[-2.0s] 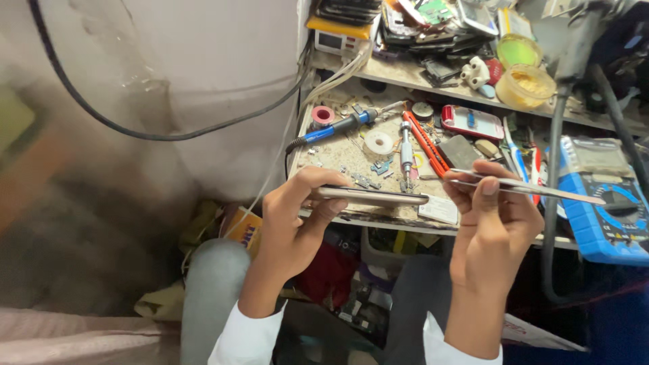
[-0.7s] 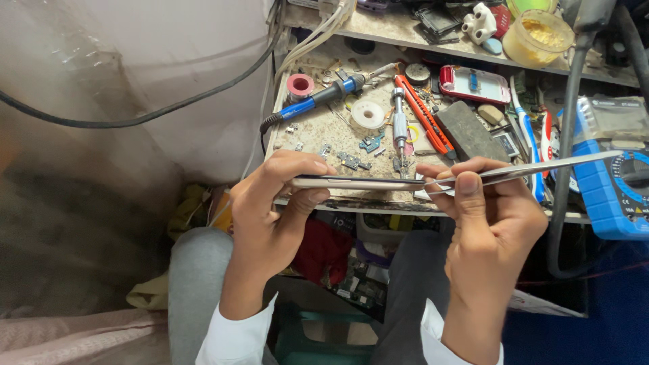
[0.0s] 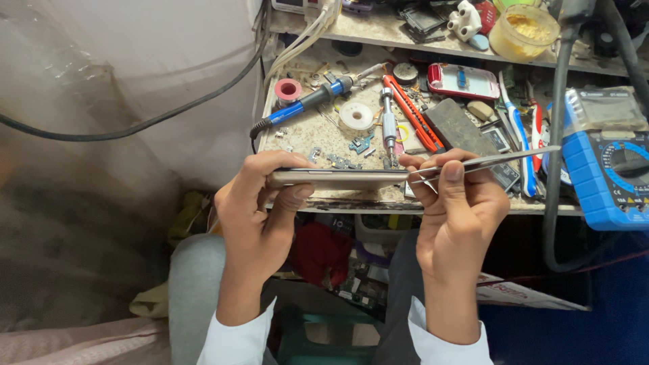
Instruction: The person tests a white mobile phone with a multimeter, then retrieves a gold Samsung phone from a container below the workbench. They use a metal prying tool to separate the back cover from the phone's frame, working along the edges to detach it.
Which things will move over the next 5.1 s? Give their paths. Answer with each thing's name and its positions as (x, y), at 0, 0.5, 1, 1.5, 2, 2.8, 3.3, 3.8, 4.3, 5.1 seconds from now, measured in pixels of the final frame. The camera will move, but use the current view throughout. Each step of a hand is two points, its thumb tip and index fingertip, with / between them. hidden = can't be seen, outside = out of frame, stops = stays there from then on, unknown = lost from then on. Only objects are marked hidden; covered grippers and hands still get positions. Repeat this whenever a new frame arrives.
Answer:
gold Samsung phone: (340, 177) (337, 178) (338, 184) (342, 183) (328, 190) (326, 195) (338, 190) (347, 186) (339, 180) (359, 229)
silver tweezers: (484, 162) (477, 154) (464, 149) (485, 131) (447, 199) (421, 203) (428, 194) (420, 188) (503, 133) hidden
left hand: (311, 180)/(296, 160) (311, 174)/(297, 163) (312, 178)/(300, 167) (317, 183)/(301, 167) (316, 190)/(307, 173) (308, 197)/(309, 181) (307, 200)/(314, 189) (307, 197)/(318, 182) (305, 203)/(320, 194) (346, 273)/(324, 247)
right hand: (454, 160)/(437, 160) (444, 154)/(428, 161) (432, 158)/(416, 171) (454, 150)/(431, 142) (372, 193)/(377, 177) (347, 197)/(357, 194) (346, 195)/(351, 196) (345, 198)/(352, 196) (460, 164)/(473, 172) (408, 209)/(401, 160)

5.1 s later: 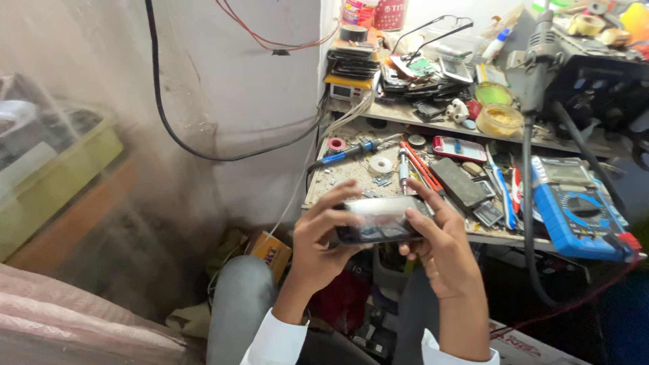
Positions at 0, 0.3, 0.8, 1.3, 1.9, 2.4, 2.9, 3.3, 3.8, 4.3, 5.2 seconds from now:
gold Samsung phone: (380, 220) (362, 229) (362, 228) (327, 221) (347, 220) (337, 209) (324, 213) (322, 214) (324, 214) (326, 221) (332, 227)
silver tweezers: hidden hidden hidden hidden hidden (451, 209) (417, 232) (410, 238) (412, 248) (436, 257) (450, 264)
left hand: (372, 243)/(361, 217) (362, 244)/(320, 187) (362, 226)/(323, 190) (323, 207)/(292, 189) (343, 203)/(316, 184) (320, 192)/(330, 178) (301, 195)/(313, 182) (294, 195)/(310, 185) (294, 196)/(311, 184) (297, 202)/(311, 179) (325, 219)/(325, 199)
right hand: (412, 211)/(408, 186) (406, 222)/(382, 214) (382, 252)/(392, 232) (428, 193)/(434, 184) (446, 189)/(440, 177) (437, 220)/(441, 207) (403, 227)/(411, 226) (398, 230)/(405, 233) (386, 238)/(391, 236) (417, 257)/(419, 246) (404, 256)/(416, 258)

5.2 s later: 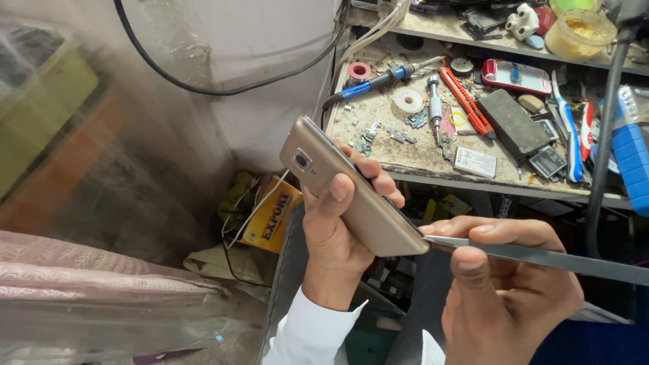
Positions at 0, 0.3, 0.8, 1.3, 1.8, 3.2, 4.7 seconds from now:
gold Samsung phone: (353, 191) (355, 189) (363, 193) (361, 201) (389, 221) (413, 241) (457, 276)
silver tweezers: (537, 258) (541, 260) (548, 235) (557, 256) (587, 239) (566, 219) (512, 210)
left hand: (345, 182)/(343, 150) (366, 186)/(362, 154) (383, 192)/(378, 163) (401, 210)/(387, 180) (407, 259)/(395, 205) (471, 272)/(443, 240) (496, 317)/(483, 281)
right hand: (465, 242)/(475, 240) (452, 232)/(479, 240) (475, 232)/(483, 228) (486, 236)/(493, 239) (522, 213)/(513, 217) (488, 201)/(494, 204) (485, 251)/(479, 244)

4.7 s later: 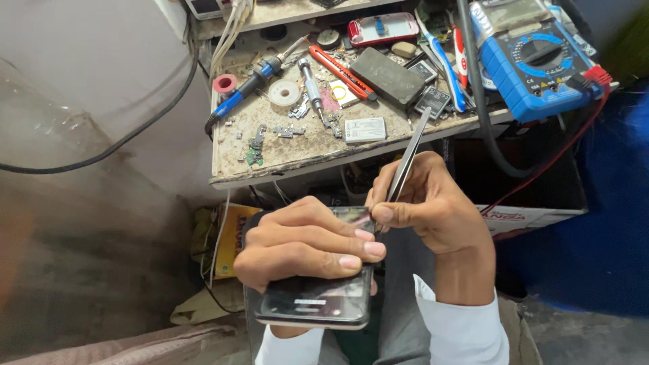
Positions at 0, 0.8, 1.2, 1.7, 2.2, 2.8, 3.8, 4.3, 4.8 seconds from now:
gold Samsung phone: (322, 270) (228, 207) (214, 201) (233, 200) (200, 213) (205, 225) (219, 211) (236, 199) (251, 188)
silver tweezers: (406, 162) (340, 79) (342, 87) (342, 100) stops
black ESD tweezers: hidden hidden hidden hidden hidden hidden hidden outside (501, 148)
left hand: (365, 296)/(350, 263) (253, 206)/(234, 189) (238, 198)/(219, 181) (257, 194)/(237, 171) (162, 224)/(133, 163) (169, 237)/(139, 170) (192, 215)/(162, 158) (213, 201)/(184, 149) (228, 190)/(202, 140)
right hand: (380, 218)/(382, 209) (352, 100)/(357, 79) (368, 85)/(362, 72) (376, 72)/(369, 59) (430, 73)/(415, 63) (423, 69)/(409, 64) (426, 38)/(417, 36) outside (461, 109)/(450, 65)

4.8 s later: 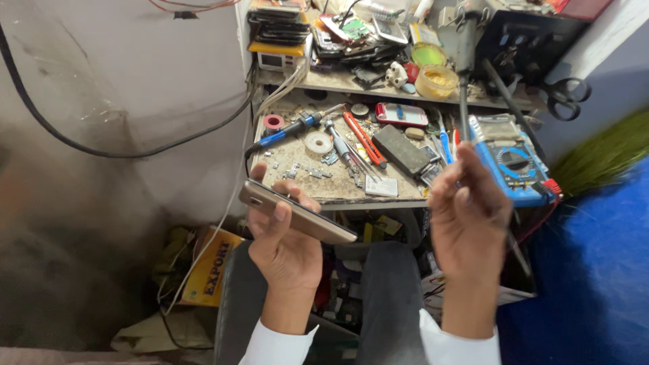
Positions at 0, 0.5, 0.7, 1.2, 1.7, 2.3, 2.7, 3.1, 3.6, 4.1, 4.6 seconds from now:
gold Samsung phone: (298, 212) (287, 225) (283, 226) (280, 235) (285, 234) (284, 233) (282, 233) (286, 240) (315, 234) (310, 228) (308, 240)
black ESD tweezers: (497, 218) (410, 260) (403, 262) (401, 265) (406, 259) (410, 265) (407, 273) (416, 242) (424, 221) (442, 247) (439, 250)
left hand: (287, 207)/(262, 165) (264, 225)/(248, 165) (261, 224)/(246, 169) (260, 235)/(236, 173) (273, 239)/(240, 177) (275, 238)/(237, 178) (279, 238)/(236, 183) (311, 248)/(262, 228) (347, 243)/(299, 217) (321, 227)/(279, 202) (321, 246)/(278, 217)
right hand: (471, 185)/(464, 155) (354, 246)/(373, 241) (347, 248)/(364, 239) (345, 261)/(364, 252) (364, 247)/(378, 246) (362, 253)/(378, 251) (353, 250)/(374, 255) (366, 236)/(378, 248) (398, 230)/(402, 247) (373, 239)/(388, 243) (382, 242)/(396, 252)

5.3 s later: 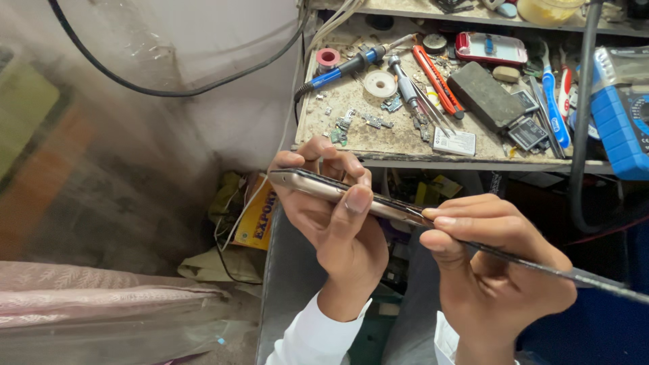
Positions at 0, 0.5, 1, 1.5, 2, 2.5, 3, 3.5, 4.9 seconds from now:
gold Samsung phone: (350, 197) (336, 201) (334, 202) (320, 214) (320, 224) (349, 217) (364, 212) (343, 218) (350, 239)
black ESD tweezers: (527, 264) (518, 253) (510, 263) (502, 275) (469, 297) (527, 254) (545, 277) (522, 260) (544, 251)
left hand: (363, 189)/(301, 158) (350, 196)/(294, 164) (348, 196)/(293, 166) (353, 206)/(281, 196) (363, 212)/(284, 202) (401, 221)/(330, 191) (391, 202)/(328, 172) (397, 199)/(318, 190) (418, 231)/(323, 206)
right hand: (423, 223)/(449, 222) (448, 220)/(464, 227) (423, 222)/(445, 231) (405, 215)/(434, 224) (392, 238)/(424, 244) (448, 253)/(473, 250) (433, 261)/(472, 262) (433, 239)/(467, 244) (460, 240)/(478, 248)

